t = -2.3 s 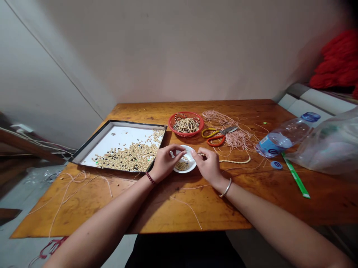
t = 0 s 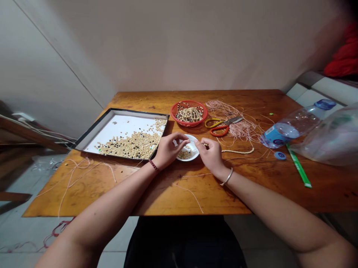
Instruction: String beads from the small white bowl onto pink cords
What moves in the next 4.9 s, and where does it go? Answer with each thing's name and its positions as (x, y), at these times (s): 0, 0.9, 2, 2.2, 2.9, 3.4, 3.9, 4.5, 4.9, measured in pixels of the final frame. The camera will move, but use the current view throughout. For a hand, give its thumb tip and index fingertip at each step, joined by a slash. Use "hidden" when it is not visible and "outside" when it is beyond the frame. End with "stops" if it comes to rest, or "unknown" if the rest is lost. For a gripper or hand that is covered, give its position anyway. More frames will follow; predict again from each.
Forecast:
left hand: (190, 142)/(187, 141) (191, 145)/(185, 138) (189, 141)/(182, 133) (192, 145)/(187, 138) (186, 141)/(191, 141) (188, 141)/(185, 138) (183, 137)/(181, 137) (186, 152)/(184, 155) (190, 153)/(183, 157)
right hand: (196, 141)/(204, 152) (198, 137)/(199, 142) (195, 139)/(200, 149) (192, 141)/(197, 150) (201, 135)/(194, 138) (192, 143)/(188, 140) (197, 138)/(197, 140) (197, 140)/(195, 142) (197, 141)/(195, 143)

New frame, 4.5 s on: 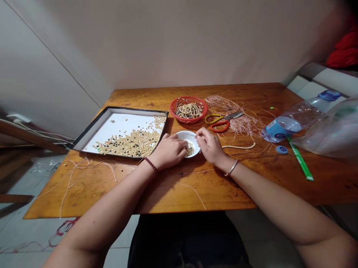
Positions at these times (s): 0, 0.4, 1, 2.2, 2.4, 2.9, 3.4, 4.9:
pink cord strung with beads: (200, 137) (200, 138) (200, 138) (205, 138) (205, 138) (202, 140) (197, 144) (201, 140)
left hand: (187, 149)/(185, 152) (191, 150)/(183, 154) (191, 154)/(189, 155) (190, 139)/(187, 136) (191, 139)/(188, 137) (193, 142)/(189, 142) (192, 144)/(189, 144) (197, 156)/(188, 156)
right hand: (198, 137)/(196, 139) (197, 138)/(196, 140) (197, 137)/(196, 140) (195, 135)/(203, 141) (194, 136)/(203, 141) (193, 137)/(198, 142) (194, 145)/(193, 140) (197, 138)/(197, 143)

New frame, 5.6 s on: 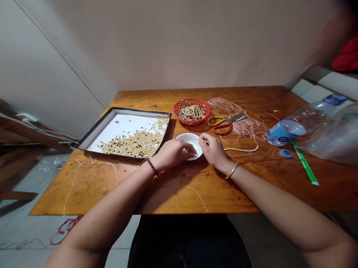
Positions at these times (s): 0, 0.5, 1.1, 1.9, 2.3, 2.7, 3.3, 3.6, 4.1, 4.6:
left hand: (194, 155)/(193, 153) (192, 140)/(186, 140) (192, 141)/(185, 140) (194, 141)/(187, 138) (192, 138)/(187, 135) (193, 138)/(188, 136) (193, 138)/(187, 135) (195, 140)/(189, 137) (197, 143)/(194, 146) (194, 140)/(193, 139)

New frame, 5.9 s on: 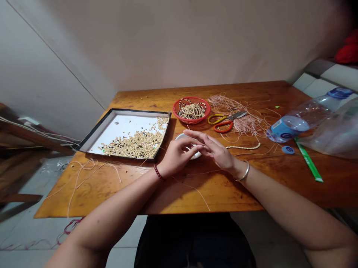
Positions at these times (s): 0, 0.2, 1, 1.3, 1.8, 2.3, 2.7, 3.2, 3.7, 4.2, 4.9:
pink cord strung with beads: (201, 147) (201, 143) (197, 135) (198, 136) (198, 138) (198, 140) (201, 136) (207, 128) (197, 140) (197, 136) (196, 136)
left hand: (202, 147)/(203, 147) (202, 145)/(201, 144) (192, 135)/(190, 142) (194, 139)/(192, 144) (197, 146)/(194, 146) (197, 145)/(193, 145) (196, 144)/(192, 145) (195, 145)/(191, 145) (190, 144)/(190, 143) (181, 129)/(179, 126) (187, 130)/(185, 132)
right hand: (202, 134)/(186, 132) (204, 132)/(191, 131) (201, 133)/(199, 137) (202, 132)/(199, 136) (199, 136)/(198, 139) (199, 137)/(199, 140) (202, 133)/(201, 137) (207, 128)/(207, 132) (195, 143)/(195, 142) (197, 136)/(199, 140) (198, 136)/(196, 140)

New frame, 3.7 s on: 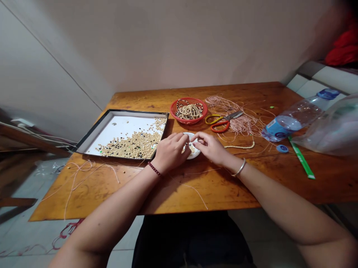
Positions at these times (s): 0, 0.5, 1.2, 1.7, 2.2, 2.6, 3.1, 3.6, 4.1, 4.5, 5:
left hand: (187, 144)/(187, 144) (178, 129)/(176, 127) (184, 130)/(182, 132) (183, 132)/(181, 134) (185, 135)/(183, 137) (184, 136)/(183, 136) (185, 137)/(184, 137) (181, 133)/(180, 135) (177, 131)/(176, 133) (187, 139)/(185, 138) (185, 137)/(183, 138)
right hand: (193, 144)/(192, 143) (193, 136)/(196, 140) (194, 136)/(193, 140) (192, 139)/(193, 143) (195, 141)/(196, 144) (194, 141)/(196, 145) (193, 143)/(197, 149) (195, 137)/(194, 146) (202, 135)/(197, 144) (199, 136)/(193, 135) (195, 138)/(194, 148)

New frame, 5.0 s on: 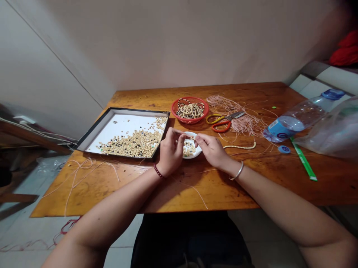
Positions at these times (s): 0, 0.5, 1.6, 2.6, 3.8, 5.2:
pink cord strung with beads: (192, 138) (190, 138) (187, 138) (187, 139) (194, 135) (207, 137)
left hand: (186, 136)/(183, 137) (184, 133)/(182, 136) (183, 138)/(182, 137) (180, 134)/(178, 136) (179, 136)/(182, 133) (177, 130)/(178, 130)
right hand: (196, 137)/(195, 147) (194, 138)/(193, 142) (191, 139)/(192, 148) (189, 140)/(186, 142) (196, 130)/(197, 139) (204, 123)/(204, 138)

